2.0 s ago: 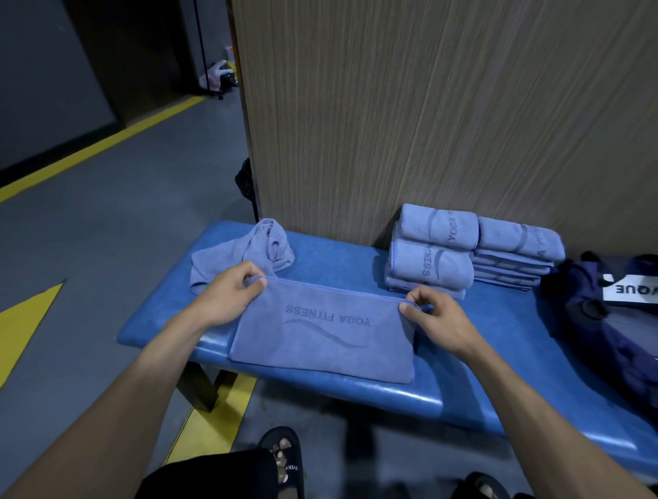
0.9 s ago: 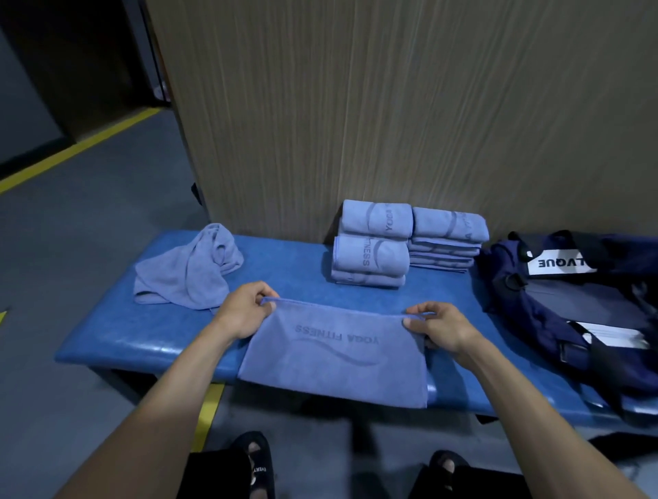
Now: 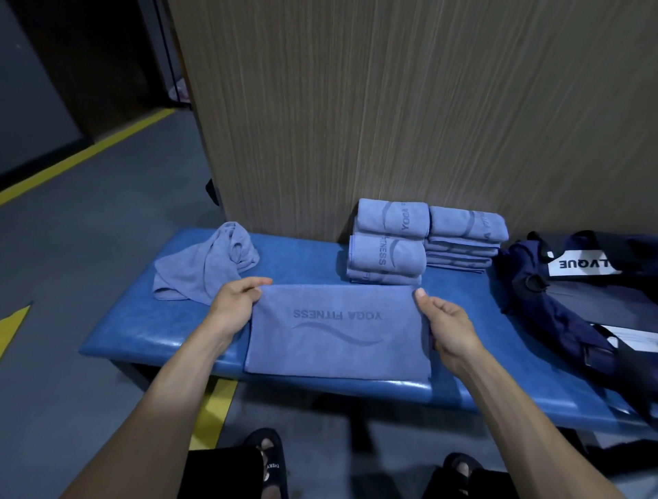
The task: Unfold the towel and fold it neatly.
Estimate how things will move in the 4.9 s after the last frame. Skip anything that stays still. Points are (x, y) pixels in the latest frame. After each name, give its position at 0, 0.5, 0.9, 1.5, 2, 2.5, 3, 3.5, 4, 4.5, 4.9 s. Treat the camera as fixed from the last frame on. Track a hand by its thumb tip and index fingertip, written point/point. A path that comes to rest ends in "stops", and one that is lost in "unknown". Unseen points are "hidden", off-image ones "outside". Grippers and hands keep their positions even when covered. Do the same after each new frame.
blue yoga fitness towel: (338, 331) (333, 267) (321, 200) (290, 274) (289, 296) (288, 300) (286, 300) (284, 298) (285, 305) stops
left hand: (256, 294)/(272, 285) (238, 278)/(249, 275) (259, 226)/(269, 221) (279, 214)/(281, 215) (268, 259)/(282, 252) (267, 381)/(280, 348) (256, 351)/(266, 341) (252, 349)/(263, 338) (260, 370)/(263, 347) (261, 373)/(261, 361) (260, 372)/(261, 363)
right hand: (413, 290)/(406, 312) (372, 183)/(376, 205) (325, 128)/(335, 144) (271, 339)/(266, 338) (281, 364)/(269, 350) (325, 362)/(316, 353) (340, 362)/(319, 337) (333, 351)/(314, 339) (328, 359)/(318, 355) (321, 364)/(331, 357) (330, 369)/(326, 351)

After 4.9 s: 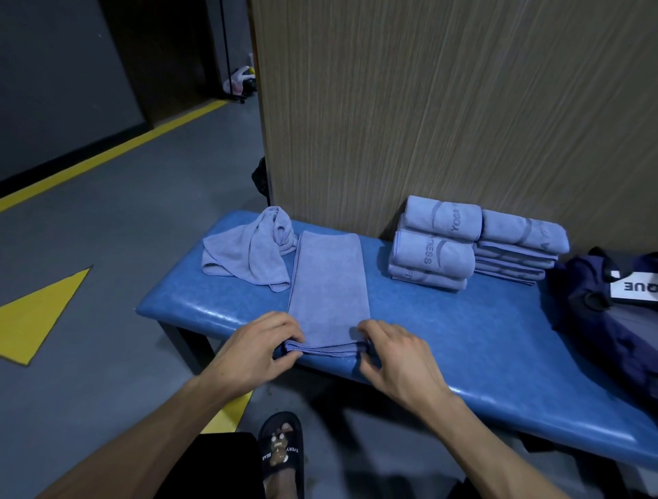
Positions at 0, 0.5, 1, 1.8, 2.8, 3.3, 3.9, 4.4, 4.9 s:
blue yoga fitness towel: (329, 293) (331, 293) (333, 293) (334, 296) (334, 298) (336, 297) (345, 299) stops
left hand: (299, 352)/(301, 344) (299, 353)/(299, 350) (304, 341)/(308, 337) (299, 306)/(294, 325) (305, 317)/(314, 318) (313, 340)/(317, 318) (307, 331)/(319, 321) (314, 305)/(305, 323) (310, 297)/(307, 311)
right hand: (368, 359)/(365, 341) (374, 359)/(376, 350) (358, 360)/(353, 340) (362, 306)/(366, 320) (364, 316)/(362, 315) (364, 350)/(359, 320) (387, 334)/(373, 328) (380, 309)/(386, 325) (376, 300)/(378, 312)

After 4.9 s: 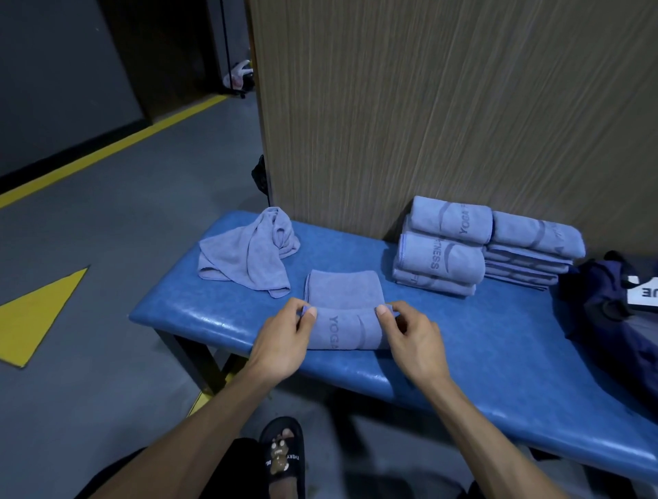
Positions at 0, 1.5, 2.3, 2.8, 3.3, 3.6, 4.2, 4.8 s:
blue yoga fitness towel: (345, 312) (347, 311) (351, 323) (346, 319) (357, 320) (356, 333) (436, 369) (462, 342)
left hand: (311, 305)/(308, 320) (323, 345)/(335, 309) (314, 295)/(305, 324) (318, 287)/(302, 310) (347, 344)/(351, 291) (317, 333)/(353, 302) (390, 337)/(438, 317) (462, 300)/(458, 301)
right hand: (381, 308)/(382, 321) (381, 354)/(366, 318) (385, 304)/(396, 333) (378, 293)/(389, 315) (379, 298)/(378, 305) (381, 311)/(384, 322) (442, 337)/(399, 337) (471, 337)/(447, 321)

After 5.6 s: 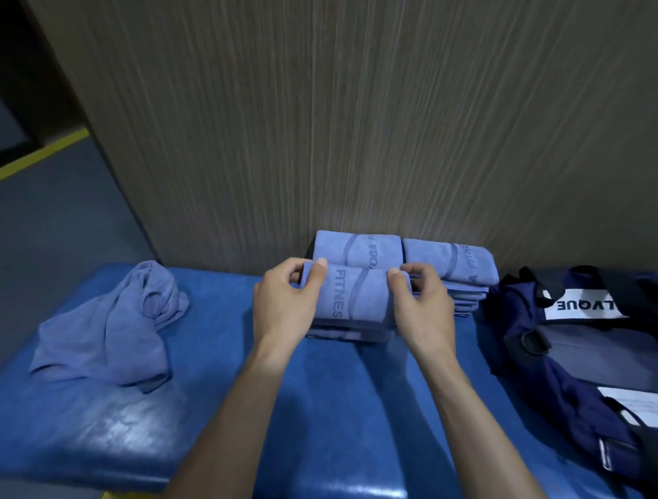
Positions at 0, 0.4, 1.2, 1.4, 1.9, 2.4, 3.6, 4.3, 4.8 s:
blue yoga fitness towel: (111, 329) (111, 329) (111, 329) (111, 329) (111, 329) (111, 329) (105, 348) outside outside
left hand: (319, 259)/(320, 275) (328, 254)/(322, 253) (342, 305)/(347, 276) (331, 302)/(336, 274) (281, 320)/(292, 291) (192, 357)/(199, 336) (172, 356)/(164, 373) (121, 445)/(158, 406) (109, 429)/(118, 457)
right hand: (396, 270)/(397, 272) (392, 271)/(397, 273) (366, 304)/(365, 278) (371, 302)/(362, 275) (346, 309)/(349, 278) (344, 319)/(342, 273) (342, 355)/(331, 306) (149, 445)/(194, 407) outside/(72, 472)

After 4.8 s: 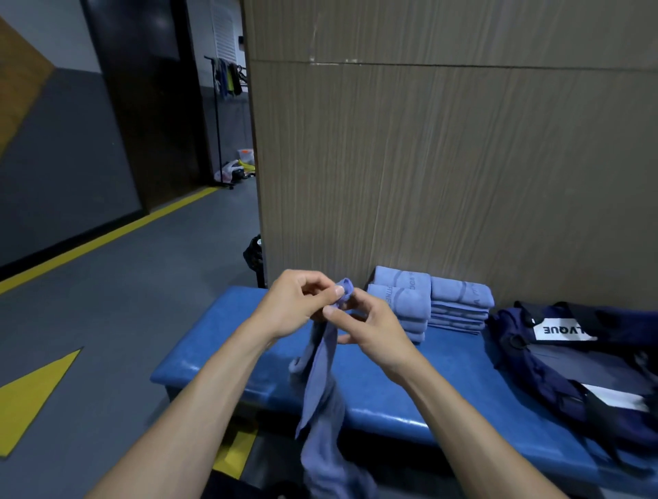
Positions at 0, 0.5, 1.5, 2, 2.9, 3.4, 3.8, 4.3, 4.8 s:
blue yoga fitness towel: (324, 396) (322, 376) (293, 323) (287, 319) (284, 320) (294, 378) (289, 372) (292, 351) (283, 341)
left hand: (341, 289)/(340, 300) (338, 257)/(330, 276) (228, 222)/(244, 216) (237, 216)/(251, 211) (224, 272)/(221, 294) (231, 347)/(220, 359) (242, 329)/(237, 338) (240, 366)/(234, 370) (239, 333)/(232, 337)
right hand: (327, 309)/(326, 304) (364, 260)/(353, 281) (381, 218)/(372, 229) (346, 203)/(334, 215) (349, 260)/(352, 274) (337, 329)/(349, 340) (327, 326)/(338, 338) (341, 343)/(348, 347) (316, 300)/(328, 310)

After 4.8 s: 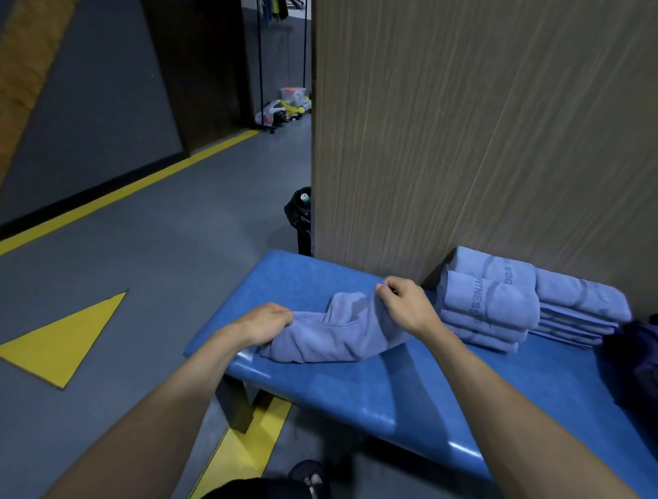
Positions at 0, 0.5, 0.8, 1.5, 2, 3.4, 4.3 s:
blue yoga fitness towel: (335, 331) (328, 332) (327, 333) (338, 301) (379, 287) (355, 313) (349, 328)
left hand: (284, 317)/(276, 324) (289, 336)/(277, 339) (288, 342)/(282, 341) (268, 291)/(264, 294) (294, 241)/(281, 242) (241, 262)/(246, 245) (235, 283)/(250, 271)
right hand: (382, 286)/(396, 303) (350, 298)/(351, 301) (352, 300)/(351, 302) (394, 272)/(394, 268) (464, 184)/(468, 178) (476, 224)/(473, 213) (469, 255)/(477, 256)

